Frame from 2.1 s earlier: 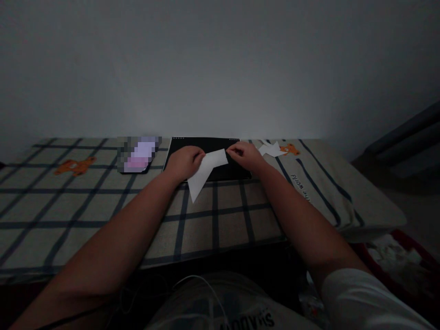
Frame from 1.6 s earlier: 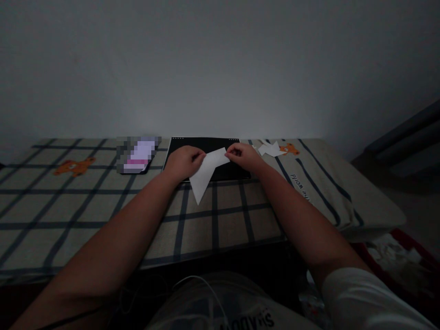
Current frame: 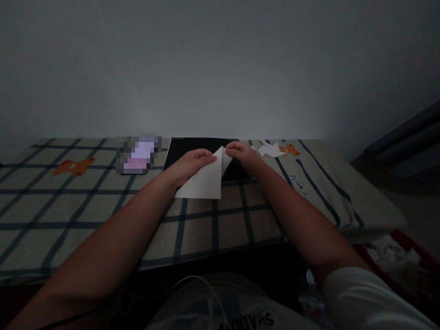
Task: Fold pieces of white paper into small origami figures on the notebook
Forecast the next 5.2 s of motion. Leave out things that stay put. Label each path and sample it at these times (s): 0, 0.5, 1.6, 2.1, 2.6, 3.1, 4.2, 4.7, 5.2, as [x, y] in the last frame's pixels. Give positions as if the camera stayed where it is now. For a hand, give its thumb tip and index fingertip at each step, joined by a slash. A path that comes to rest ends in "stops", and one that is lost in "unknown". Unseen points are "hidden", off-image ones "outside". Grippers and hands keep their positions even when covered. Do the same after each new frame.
triangular folded white paper: [205, 182] [201, 186] [202, 191] [202, 193] [203, 186] [202, 186] [203, 184] [205, 184] [206, 181]
left hand: [218, 159]/[212, 162] [215, 155]/[214, 156] [214, 158]/[214, 161] [213, 159]/[214, 163] [214, 155]/[213, 157] [212, 156]/[211, 159] [211, 154]/[209, 157] [211, 153]/[209, 155] [210, 151]/[208, 151]
right hand: [224, 152]/[226, 153] [219, 155]/[220, 156] [214, 160]/[216, 160] [216, 161]/[215, 162] [217, 156]/[217, 157] [216, 155]/[219, 157] [218, 154]/[222, 157] [218, 153]/[223, 156] [221, 157]/[219, 154]

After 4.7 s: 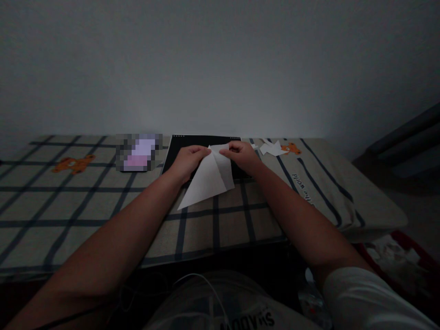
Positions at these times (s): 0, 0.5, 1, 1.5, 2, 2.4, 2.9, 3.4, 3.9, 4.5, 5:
triangular folded white paper: [206, 182] [206, 179] [213, 177] [214, 176] [216, 175] [216, 175] [216, 174] [215, 173] [215, 173] [214, 169] [215, 167]
left hand: [213, 151]/[210, 154] [211, 149]/[209, 149] [218, 165]/[218, 159] [216, 165]/[216, 160] [215, 164]/[215, 163] [213, 165]/[215, 163] [213, 163]/[215, 162] [210, 164]/[213, 165] [211, 164]/[213, 165] [213, 162]/[211, 163] [215, 166]/[212, 166]
right hand: [219, 152]/[224, 154] [222, 155]/[220, 152] [227, 154]/[224, 152] [230, 155]/[227, 140] [231, 156]/[225, 144] [232, 157]/[224, 148] [231, 158]/[224, 150] stops

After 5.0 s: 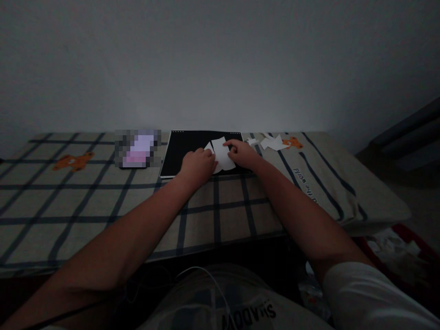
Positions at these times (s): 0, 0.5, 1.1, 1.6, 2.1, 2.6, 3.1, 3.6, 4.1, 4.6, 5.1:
triangular folded white paper: [214, 162] [211, 151] [205, 146] stops
left hand: [215, 161]/[212, 161] [215, 161]/[212, 162] [211, 158]/[211, 153] [212, 159]/[211, 153] [212, 159]/[212, 152] [213, 159]/[213, 153] [213, 160]/[213, 153] [215, 162]/[211, 165] [213, 162]/[211, 165] [214, 160]/[211, 162] [214, 166]/[213, 165]

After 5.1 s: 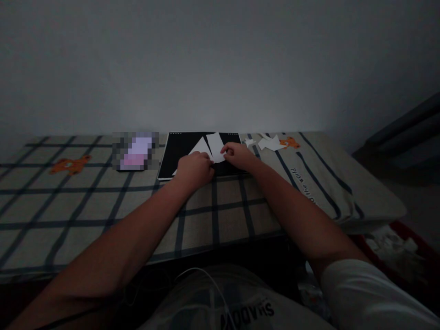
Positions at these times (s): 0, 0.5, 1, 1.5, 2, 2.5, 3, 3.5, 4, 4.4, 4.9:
triangular folded white paper: [201, 148] [202, 148] [201, 148] [205, 157] [204, 161] stops
rectangular white paper strip: [216, 147] [219, 147] [221, 144] [215, 133] [213, 139] [209, 143] [215, 148] [212, 147] [212, 151] stops
left hand: [212, 167]/[211, 166] [212, 167]/[211, 167] [213, 169]/[213, 167] [204, 156]/[207, 146] [201, 145]/[202, 146] [200, 148]/[203, 147] [212, 156]/[207, 155] [207, 154]/[200, 140] [208, 156]/[202, 137] stops
right hand: [227, 157]/[222, 155] [231, 158]/[225, 156] [233, 153]/[227, 151] [228, 146]/[224, 145] [222, 140]/[217, 142] [218, 150]/[217, 147] [222, 146]/[224, 148] [220, 150]/[226, 152] [221, 151]/[221, 152] stops

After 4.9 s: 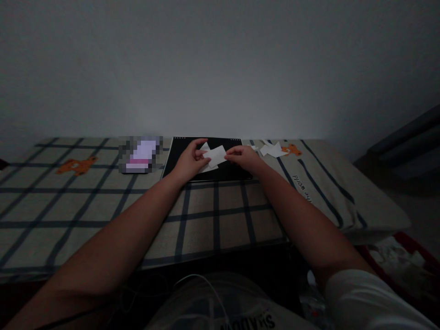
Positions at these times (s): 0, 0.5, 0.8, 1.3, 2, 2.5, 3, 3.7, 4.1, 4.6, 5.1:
left hand: [211, 160]/[207, 142] [211, 158]/[205, 141] [210, 158]/[206, 144] [212, 152]/[206, 151] [212, 154]/[208, 155] [214, 159]/[209, 159] [213, 153]/[208, 157] [220, 160]/[214, 160] [220, 158]/[212, 160] [220, 158]/[213, 161] [217, 158]/[209, 162]
right hand: [224, 158]/[225, 158] [225, 155]/[225, 156] [224, 155]/[225, 156] [224, 156]/[226, 157] [225, 154]/[227, 154] [225, 153]/[228, 154] [226, 153]/[229, 154] [217, 163]/[220, 163] [217, 162]/[217, 166] [218, 161]/[221, 166] [219, 161]/[222, 165]

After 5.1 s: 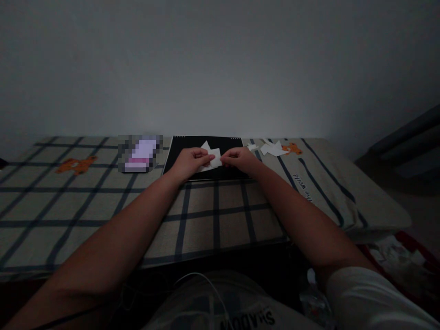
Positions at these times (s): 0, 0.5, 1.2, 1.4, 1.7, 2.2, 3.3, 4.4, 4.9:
left hand: [217, 157]/[209, 161] [217, 155]/[211, 158] [218, 158]/[213, 162] [218, 158]/[211, 163] [219, 160]/[215, 162] [217, 162]/[216, 163] [217, 152]/[218, 160] [216, 157]/[217, 153] [215, 156]/[215, 159]

